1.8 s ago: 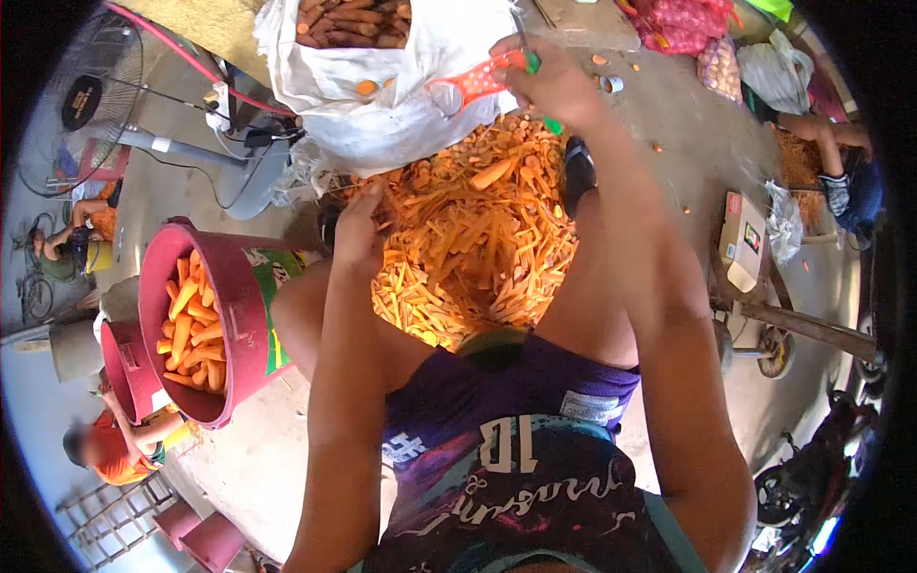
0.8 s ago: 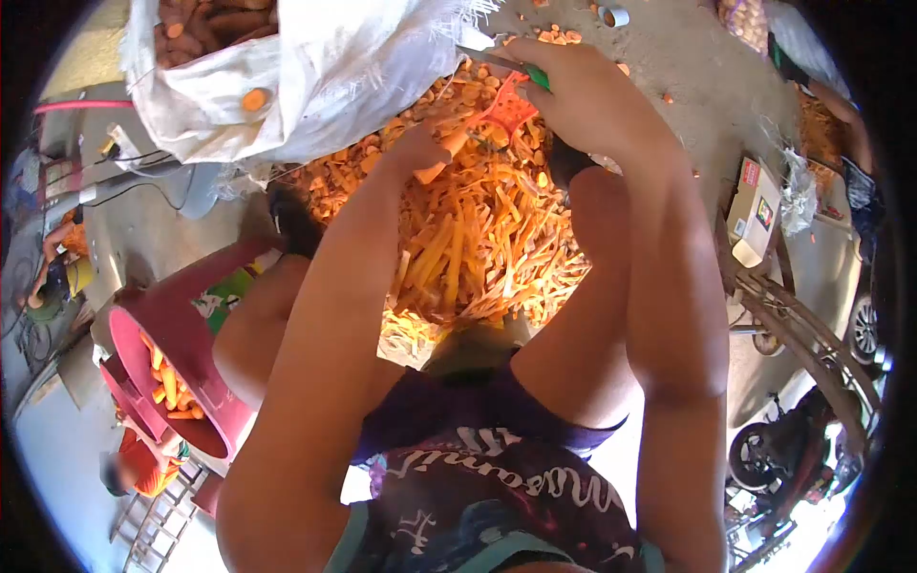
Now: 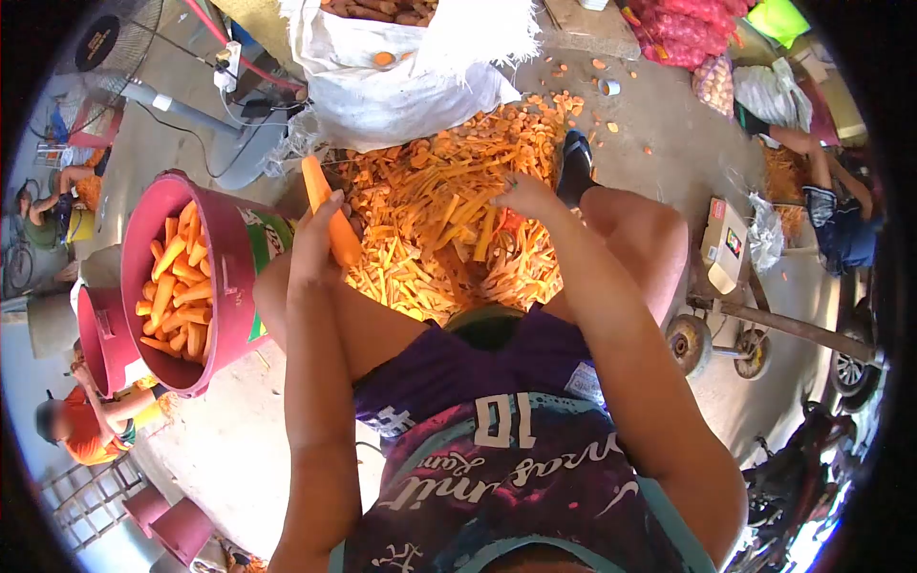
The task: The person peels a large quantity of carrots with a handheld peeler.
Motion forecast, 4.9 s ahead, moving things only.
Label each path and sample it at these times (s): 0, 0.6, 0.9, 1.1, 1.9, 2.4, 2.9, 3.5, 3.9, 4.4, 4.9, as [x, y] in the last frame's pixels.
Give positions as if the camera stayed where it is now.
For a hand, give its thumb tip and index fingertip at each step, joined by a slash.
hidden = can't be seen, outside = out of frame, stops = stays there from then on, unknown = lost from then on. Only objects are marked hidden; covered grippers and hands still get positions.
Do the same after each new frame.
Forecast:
orange plastic peeler: [509, 218] [512, 210] [530, 201] [496, 199] [518, 186] [506, 207] [500, 167] [464, 166] [460, 172] [458, 170] [499, 121]
green-handled knife: [547, 142] [531, 198] [522, 165] [503, 148] [529, 140] [515, 182] [541, 179] [506, 144] [492, 155] [486, 150] [533, 131]
peeled carrot: [331, 212] [345, 201] [375, 193] [423, 196] [389, 170] [382, 175] [390, 177] [409, 181] [412, 183] [426, 190] [409, 191]
long strip of carrot peel: [486, 233] [492, 198] [501, 184] [473, 150] [489, 154] [478, 187] hidden hidden hidden hidden hidden
left hand: [339, 194]/[341, 198] [352, 184]/[354, 186] [390, 181]/[395, 180] [439, 192]/[447, 186] [398, 156]/[408, 149] [379, 154]/[392, 152] [380, 157]/[397, 156] [394, 152]/[417, 151] [403, 153]/[424, 143] [420, 160]/[441, 150] [400, 159]/[418, 163]
right hand: [490, 204]/[504, 195] [495, 175]/[501, 176] [508, 150]/[502, 152] [477, 147]/[472, 144] [526, 144]/[524, 149] [484, 179]/[489, 178] [492, 137]/[512, 151] [461, 136]/[472, 138] [455, 182]/[459, 151] [454, 179]/[457, 150] [498, 125]/[508, 107]

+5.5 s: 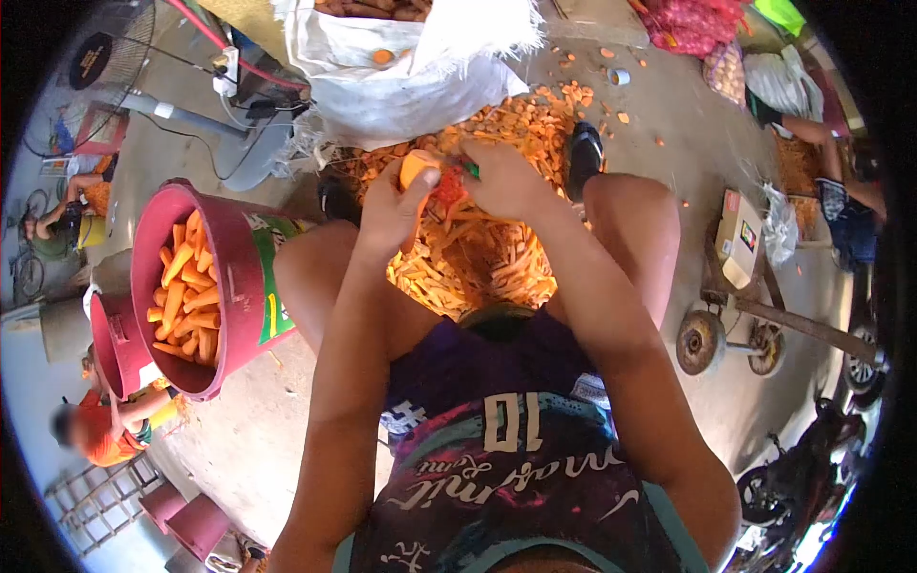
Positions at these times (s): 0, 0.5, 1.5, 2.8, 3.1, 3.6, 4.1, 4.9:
orange plastic peeler: [450, 189] [424, 205] [500, 138] [526, 140] [496, 148] [338, 154] [351, 163] [366, 162]
green-handled knife: [471, 170] [437, 180] [520, 112] [546, 122] [523, 126] [438, 183] [444, 208] [445, 204]
left hand: [432, 170]/[425, 165] [426, 183]/[400, 172] [180, 200]/[169, 194] [456, 197]/[451, 190] [465, 184]/[444, 150] [340, 143]/[368, 141] [340, 147]/[361, 147] [358, 146]/[377, 146]
right hand: [466, 176]/[466, 155] [439, 189]/[438, 168] [514, 122]/[513, 106] [541, 128]/[526, 111] [507, 135]/[502, 117] [421, 184]/[422, 168] [414, 175]/[414, 182] [418, 177]/[422, 180]

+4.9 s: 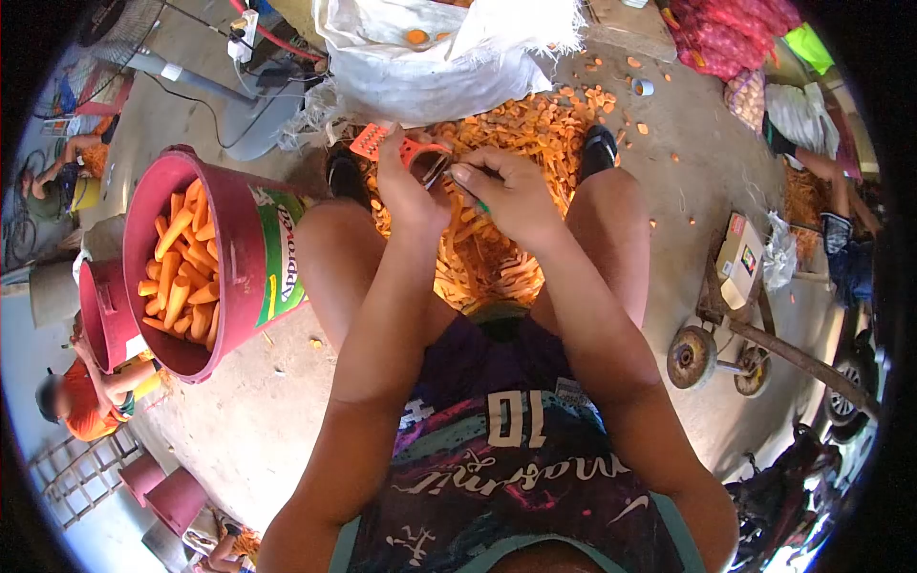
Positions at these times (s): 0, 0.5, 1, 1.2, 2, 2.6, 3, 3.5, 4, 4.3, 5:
orange plastic peeler: [400, 149] [406, 150] [408, 148] [408, 149] [409, 158] stops
left hand: [393, 131]/[414, 133] [391, 134]/[416, 137] [389, 136]/[418, 138] [390, 138]/[419, 141] [393, 146]/[426, 145] [393, 146]/[422, 139] [396, 147]/[422, 146] [390, 150]/[426, 148] [401, 149]/[431, 142] [394, 148]/[425, 150] [391, 149]/[427, 147]
right hand: [456, 172]/[458, 175] [457, 160]/[463, 156] [459, 156]/[464, 153] [451, 164]/[457, 159] [442, 175]/[448, 170] [442, 179]/[447, 177] [455, 165]/[459, 159] [444, 183]/[451, 180] [463, 159]/[470, 155] [445, 183]/[453, 182] [452, 174]/[459, 172]

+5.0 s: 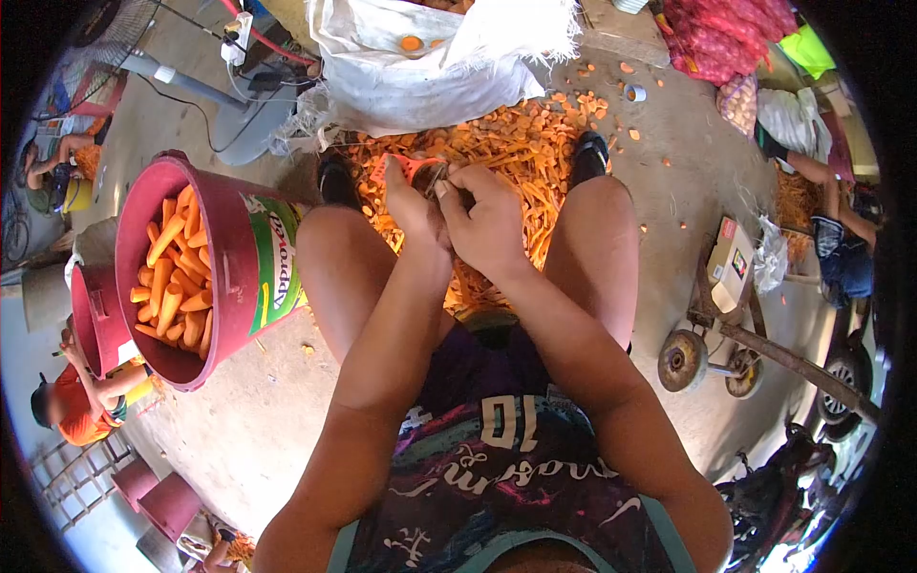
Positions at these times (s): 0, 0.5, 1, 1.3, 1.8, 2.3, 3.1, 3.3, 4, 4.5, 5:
orange plastic peeler: [410, 168] [414, 164] [415, 165] [419, 163] [416, 165] [416, 164] [403, 147] [383, 156] stops
green-handled knife: hidden hidden [490, 213] [494, 205] [492, 195] [494, 193] [504, 203] [502, 204] [491, 193] [483, 201] [490, 196]
left hand: [385, 159]/[421, 158] [397, 157]/[427, 155] [399, 157]/[430, 153] [402, 156]/[430, 155] [403, 158]/[427, 158] [401, 161]/[431, 152] [428, 138]/[419, 125] [406, 145]/[396, 117] [376, 136]/[398, 119] [373, 142]/[396, 132] [375, 142]/[397, 133]
right hand: [446, 186]/[453, 184] [458, 172]/[465, 165] [444, 188]/[450, 184] [451, 177]/[454, 175] [445, 180]/[450, 178] [444, 179]/[451, 174] [472, 178]/[475, 174] [465, 185]/[471, 181] [454, 172]/[464, 167] [447, 185]/[456, 178] [455, 175]/[464, 170]

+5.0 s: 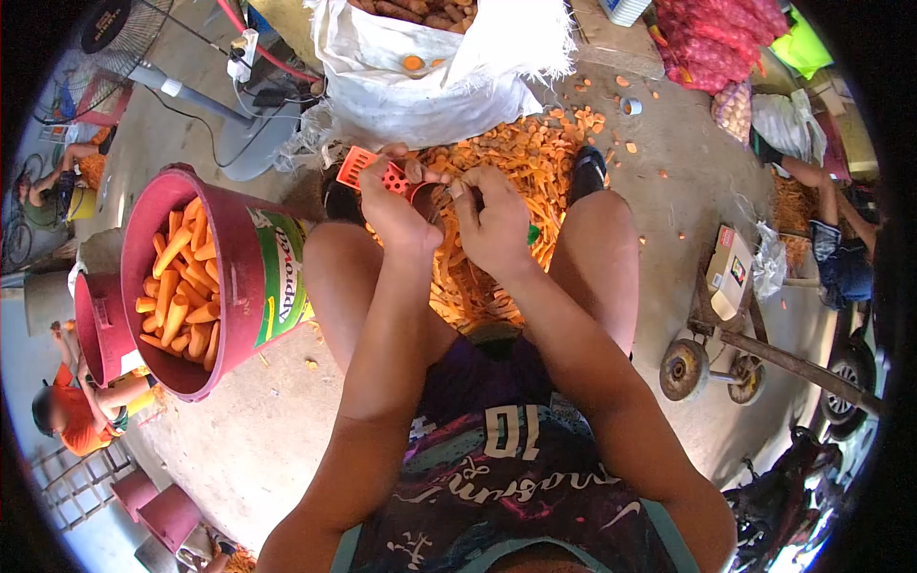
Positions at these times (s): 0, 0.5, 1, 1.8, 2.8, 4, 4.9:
green-handled knife: [491, 212] [493, 216] [495, 218] [489, 225] [479, 232] hidden [491, 209]
left hand: [381, 160]/[402, 151] [388, 158]/[410, 153] [389, 161]/[408, 160] [374, 147]/[387, 123] [364, 162]/[387, 137] [378, 139]/[391, 142] [368, 149]/[385, 121]
right hand: [457, 192]/[466, 187] [461, 188]/[467, 185] [463, 191]/[469, 188] [457, 197]/[469, 191] [441, 207]/[455, 203] [470, 186]/[480, 187] [462, 179]/[477, 181]

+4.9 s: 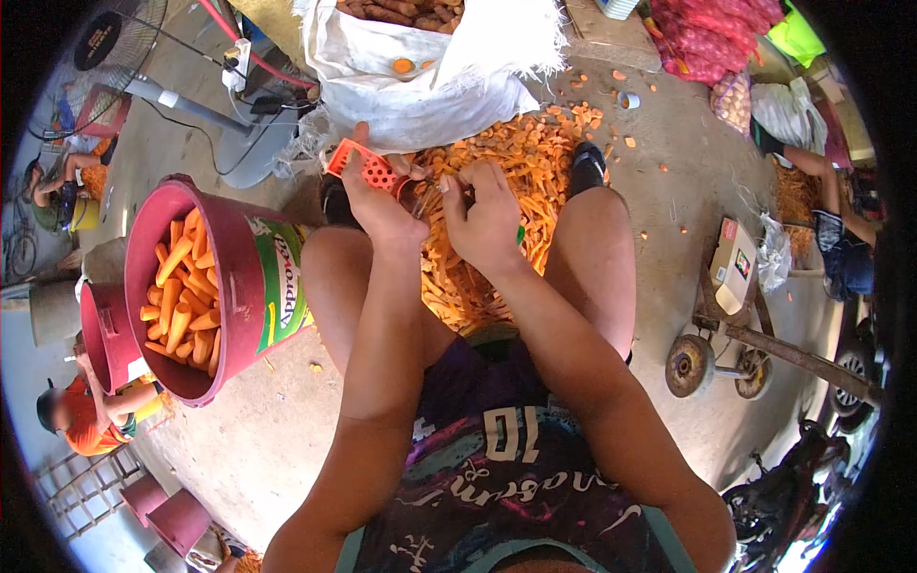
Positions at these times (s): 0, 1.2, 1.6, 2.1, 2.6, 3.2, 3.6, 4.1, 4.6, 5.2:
orange plastic peeler: [375, 170] [376, 174] [377, 173] [381, 180] [387, 175] [388, 179] [380, 182] [384, 185] [384, 189] [352, 210]
green-handled knife: [480, 211] [472, 218] [476, 218] [474, 229] [481, 224] [489, 218] [482, 211] [471, 223] [479, 213] [538, 141]
left hand: [355, 156]/[371, 126] [356, 159]/[378, 134] [357, 159]/[380, 136] [357, 159]/[388, 163] [369, 146]/[392, 152] [362, 165]/[386, 131] [357, 163]/[381, 146] [355, 166]/[381, 158] [358, 167]/[383, 163] [318, 184]/[337, 177]
right hand: [449, 181]/[465, 183] [431, 199]/[445, 198] [432, 199]/[446, 196] [431, 204]/[444, 204] [458, 181]/[471, 182] [449, 188]/[466, 188] [446, 187]/[462, 186] [430, 205]/[445, 207] [432, 203]/[450, 201] [573, 71]/[541, 98]

